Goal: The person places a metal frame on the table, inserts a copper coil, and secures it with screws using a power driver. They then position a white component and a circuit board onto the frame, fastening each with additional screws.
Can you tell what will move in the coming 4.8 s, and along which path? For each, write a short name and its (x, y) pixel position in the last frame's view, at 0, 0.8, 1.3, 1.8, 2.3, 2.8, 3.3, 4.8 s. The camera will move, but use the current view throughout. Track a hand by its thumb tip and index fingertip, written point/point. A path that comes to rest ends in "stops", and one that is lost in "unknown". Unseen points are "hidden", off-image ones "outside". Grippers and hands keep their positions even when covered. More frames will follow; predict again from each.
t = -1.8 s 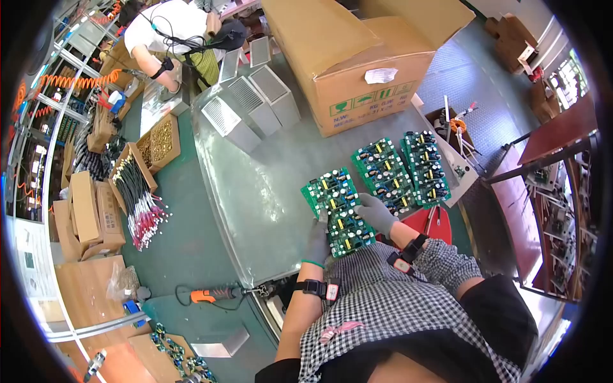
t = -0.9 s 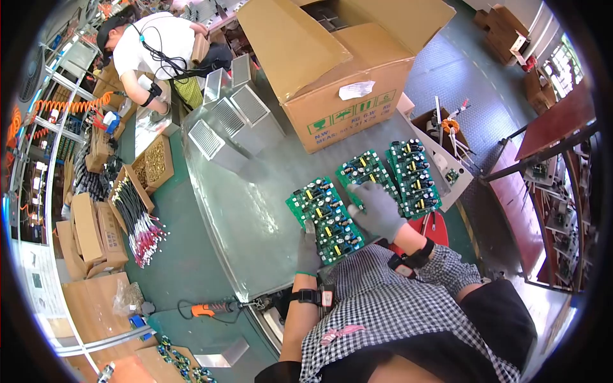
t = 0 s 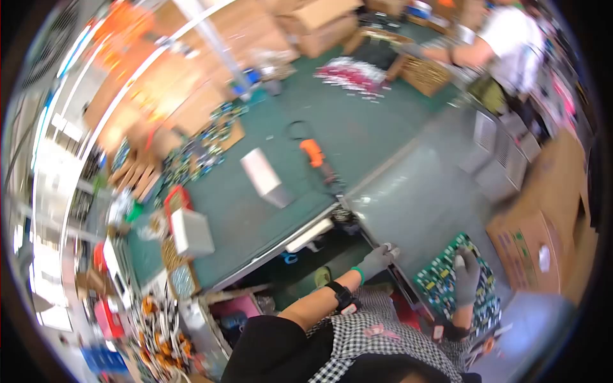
silver metal frame with square cutout: hidden (115, 276) (115, 276) (115, 275) (98, 274) (147, 237) (216, 207) (217, 205)
left hand: (397, 251)/(393, 251) (148, 303)/(149, 300) (120, 305)/(121, 307) (126, 303)/(128, 308) (94, 293)/(95, 292) (120, 298)/(120, 294) (173, 244)/(173, 247) (141, 324)/(145, 331)
right hand: (460, 259)/(461, 249) (197, 271)/(198, 269) (156, 262)/(161, 263) (150, 261)/(156, 262) (144, 250)/(148, 250) (165, 192)/(171, 190) (267, 159)/(273, 153) (186, 210)/(191, 211)

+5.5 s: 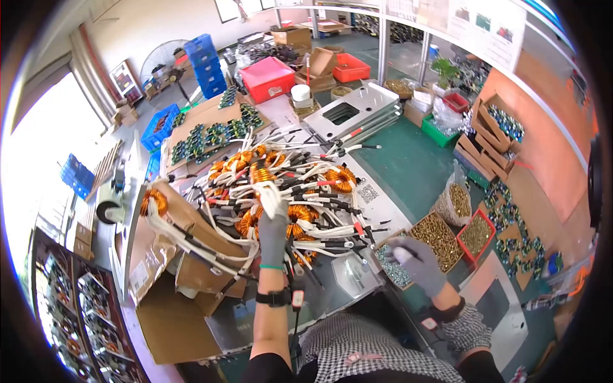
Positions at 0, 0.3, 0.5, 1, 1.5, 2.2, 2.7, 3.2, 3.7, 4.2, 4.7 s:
copper coil with white leads: (262, 175) (428, 291) (451, 349) (417, 382) (481, 328) (484, 323) stops
power driver with orange air hose: (539, 294) (539, 294) (539, 294) (539, 294) (539, 294) (539, 294) (560, 299) (555, 314) (552, 318) (549, 318) hidden
left hand: (285, 205)/(286, 207) (365, 324)/(379, 317) (389, 337)/(400, 333) (397, 346)/(401, 349) (446, 342)/(447, 336) (449, 258)/(445, 259) (450, 244)/(448, 240) (472, 202)/(470, 199) (486, 225)/(484, 223) (443, 239)/(443, 232) (443, 223)/(441, 224)
right hand: (402, 250)/(392, 244) (477, 253)/(439, 240) (484, 337)/(476, 307) (424, 369)/(418, 371) (473, 381)/(470, 377) (545, 287)/(552, 271) (559, 292)/(565, 277) (551, 301)/(556, 293) (548, 305)/(555, 296) (545, 308)/(550, 296) (539, 338)/(548, 326)

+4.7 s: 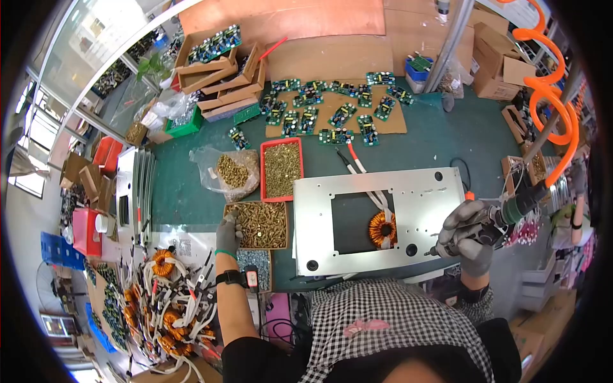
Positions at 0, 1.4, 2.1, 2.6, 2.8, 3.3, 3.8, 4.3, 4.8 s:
copper coil with white leads: (383, 229) (383, 229) (383, 229) (375, 228) (377, 235) (395, 267) hidden hidden hidden
power driver with orange air hose: (490, 225) (542, 197) (506, 184) (506, 185) (506, 186) (508, 185) (495, 184) (490, 203) (476, 207)
brass screw: hidden (448, 219) (457, 204) (446, 212) (446, 212) (446, 212) (446, 212) hidden hidden
brass screw: hidden hidden hidden hidden hidden hidden (448, 207) (443, 230) hidden
left hand: (233, 214)/(236, 212) (464, 213)/(462, 216) (459, 207)/(453, 195) (384, 248)/(374, 248) (393, 254)/(384, 249) (400, 270)/(396, 259) (408, 252)/(406, 247) stops
right hand: (460, 244)/(463, 212) (527, 209)/(540, 183) (482, 193)/(490, 172) (485, 190)/(489, 169) (488, 190)/(492, 168) (488, 185)/(493, 166) (473, 190)/(474, 166) (469, 215)/(472, 191) (453, 227)/(456, 205)

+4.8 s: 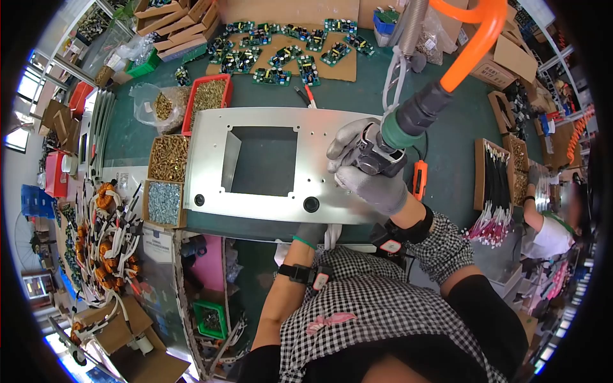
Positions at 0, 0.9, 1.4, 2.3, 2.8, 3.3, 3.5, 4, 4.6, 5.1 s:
power driver with orange air hose: (380, 150) (478, 138) (489, 136) (412, 115) (413, 114) (404, 110) (402, 112) (388, 115) (392, 112) (395, 120)
brass screw: hidden hidden (359, 165) (346, 138) (349, 140) (341, 138) (341, 140) (328, 138) stops
left hand: (329, 210)/(330, 205) (373, 169)/(371, 158) (346, 155)/(357, 157) (302, 225)/(309, 227) (332, 167)/(335, 167) (331, 168)/(332, 167) (329, 168)/(330, 167) (327, 170)/(327, 169) (256, 235)/(260, 235) (298, 70)/(302, 58)
right hand: (338, 174)/(342, 141) (447, 141)/(455, 103) (454, 147)/(475, 94) (362, 123)/(380, 90) (371, 117)/(385, 85) (361, 113)/(379, 89) (357, 117)/(374, 85) (343, 124)/(356, 96) (347, 123)/(360, 88) (349, 126)/(365, 95)

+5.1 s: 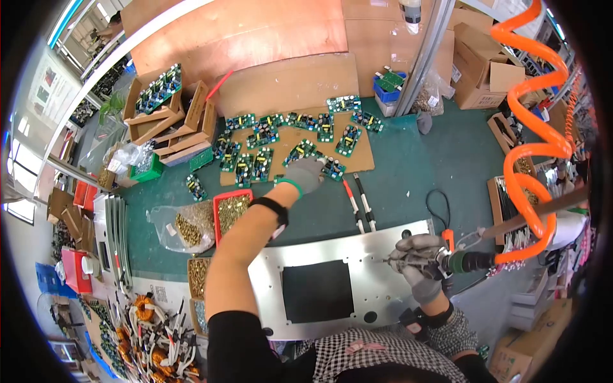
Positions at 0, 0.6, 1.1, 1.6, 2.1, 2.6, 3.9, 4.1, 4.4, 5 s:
power driver with orange air hose: (439, 262) (432, 260) (428, 267) (423, 273) (424, 270) (426, 268) (429, 274) (428, 278) (419, 282) (420, 281)
small green circuit board: (300, 152) (284, 142) hidden hidden hidden hidden hidden hidden hidden hidden
left hand: (323, 180)/(322, 163) (308, 166)/(303, 149) (189, 314)/(188, 309) (214, 311)/(211, 309) (209, 335)/(216, 324) (318, 304)/(319, 299) (371, 256)/(375, 242) (373, 256)/(375, 242) (372, 241)/(377, 234) (377, 255)/(380, 245)
right hand: (401, 271)/(412, 244) (398, 265)/(414, 240) (405, 267)/(409, 245) (405, 275)/(405, 252) (402, 275)/(405, 251) (403, 273)/(410, 250) (404, 276)/(416, 253) (401, 282)/(415, 256) (404, 285)/(410, 260) (399, 280)/(410, 260)

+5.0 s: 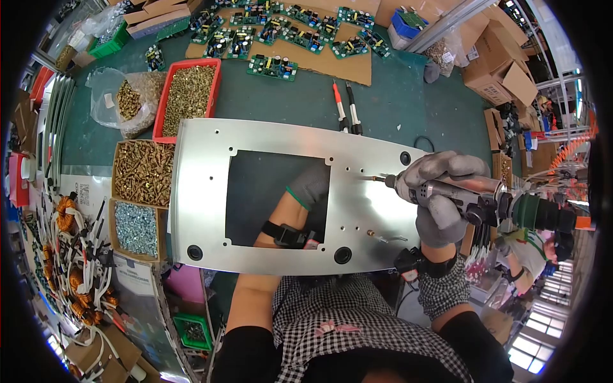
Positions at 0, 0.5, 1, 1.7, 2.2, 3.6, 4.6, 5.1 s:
power driver with orange air hose: (469, 199) (462, 196) (470, 199) (487, 268) (468, 252) (456, 273) (459, 275) (457, 270)
left hand: (357, 178)/(363, 167) (350, 178)/(358, 175) (261, 219)/(256, 212) (299, 250)/(290, 241) (333, 241)/(333, 228) (352, 234)/(348, 220) (351, 246)/(354, 234) (356, 243)/(353, 236)
right hand: (436, 192)/(459, 163) (432, 203)/(454, 160) (445, 197)/(459, 153) (475, 274)/(491, 231) (434, 260)/(456, 234) (412, 265)/(438, 254) (413, 276)/(441, 256) (410, 274)/(433, 253)

